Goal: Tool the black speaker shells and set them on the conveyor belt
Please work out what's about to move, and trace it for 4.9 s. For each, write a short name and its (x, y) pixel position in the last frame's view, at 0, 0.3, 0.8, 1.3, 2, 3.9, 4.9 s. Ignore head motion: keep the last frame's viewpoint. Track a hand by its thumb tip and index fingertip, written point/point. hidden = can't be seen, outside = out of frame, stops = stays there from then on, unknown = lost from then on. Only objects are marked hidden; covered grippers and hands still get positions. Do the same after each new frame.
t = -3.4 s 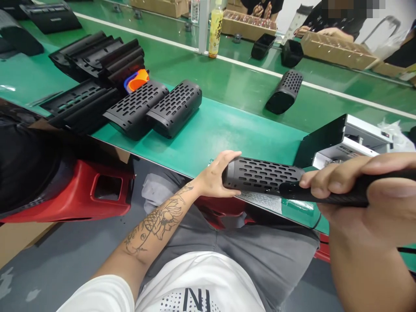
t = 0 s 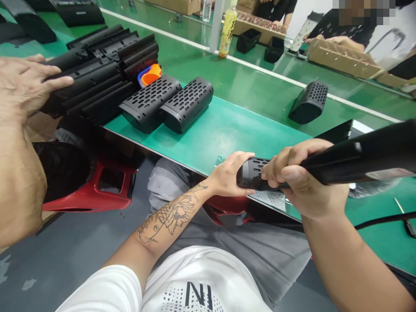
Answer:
black electric screwdriver: (344, 162) outside outside outside (407, 188) (351, 188) hidden
black perforated speaker shell: (266, 174) (268, 176) (287, 185) (280, 176) (280, 176) (273, 175) (279, 175)
left hand: (254, 192)/(254, 156) (261, 226)/(248, 193) (267, 197)/(285, 170) (269, 194)/(278, 159) (270, 193)/(277, 159) (280, 174)/(270, 161) (279, 173)/(268, 163)
right hand: (281, 176)/(288, 175) outside outside outside (373, 183)/(380, 184) (374, 179)/(375, 176) unknown

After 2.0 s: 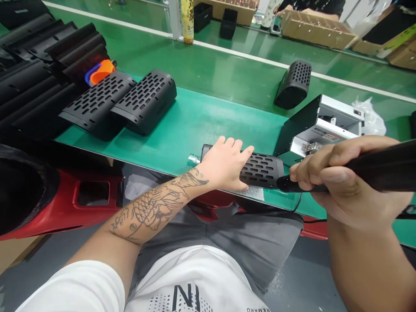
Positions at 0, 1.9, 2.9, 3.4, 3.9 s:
black electric screwdriver: (358, 172) (299, 180) hidden hidden hidden
left hand: (245, 186)/(250, 148) (250, 165)/(243, 152) (249, 164)/(242, 154) (243, 166)/(242, 149) (236, 164)/(239, 151)
right hand: (323, 170)/(335, 169) (314, 170)/(324, 162) unknown

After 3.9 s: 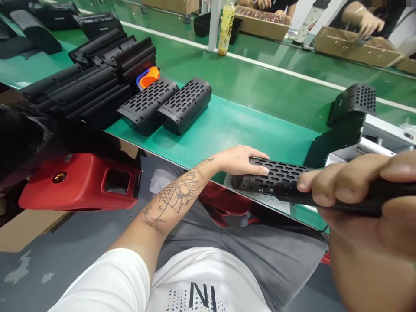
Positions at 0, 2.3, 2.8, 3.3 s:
black perforated speaker shell: (272, 178) (307, 83) stops
black perforated speaker shell: (185, 105) (189, 98) (260, 158) (270, 174)
left hand: (269, 172)/(269, 160) (210, 110)/(200, 79) (243, 170)/(273, 151) (254, 183)/(289, 173)

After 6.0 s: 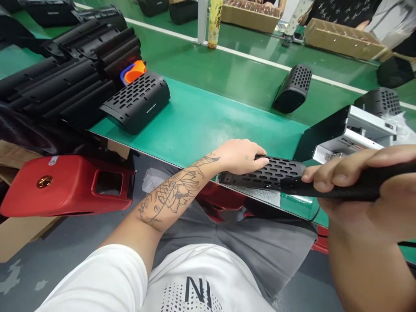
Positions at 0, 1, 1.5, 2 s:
black electric screwdriver: (354, 185) hidden hidden (332, 177)

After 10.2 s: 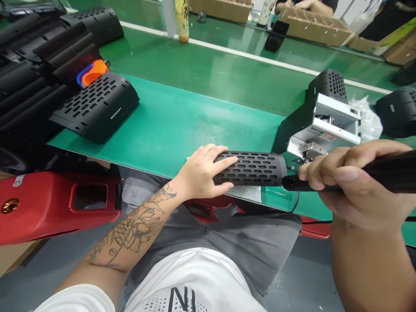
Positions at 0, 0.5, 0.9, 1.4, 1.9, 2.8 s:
black electric screwdriver: (361, 176) (390, 140) (365, 149) (314, 166) (299, 169) hidden
black perforated speaker shell: (247, 168) (241, 165) (241, 165) (239, 165) (239, 165) (244, 166)
left hand: (229, 183)/(235, 161) (218, 183)/(220, 144) (216, 185)/(211, 142) (218, 188)/(213, 143) (219, 188)/(213, 141) (222, 189)/(214, 147)
right hand: (343, 176)/(361, 172) (386, 117)/(384, 128) unknown

